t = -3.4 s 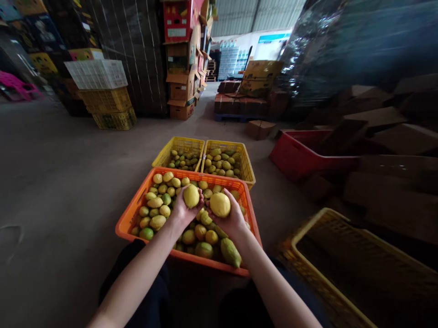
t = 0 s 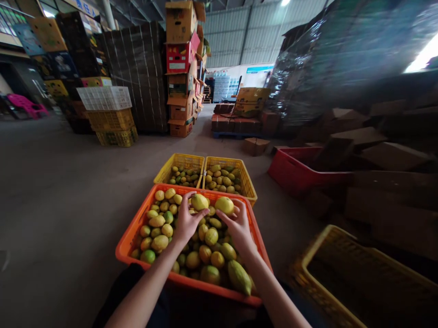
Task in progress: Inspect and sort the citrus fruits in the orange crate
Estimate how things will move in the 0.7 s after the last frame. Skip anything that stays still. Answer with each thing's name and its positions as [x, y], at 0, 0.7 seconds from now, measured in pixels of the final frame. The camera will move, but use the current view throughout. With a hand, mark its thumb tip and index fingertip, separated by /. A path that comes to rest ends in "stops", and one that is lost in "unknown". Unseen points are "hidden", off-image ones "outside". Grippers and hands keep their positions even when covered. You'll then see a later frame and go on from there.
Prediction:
left hand: [202, 205]/[191, 195] [193, 200]/[191, 193]
right hand: [215, 211]/[229, 201] [223, 205]/[220, 199]

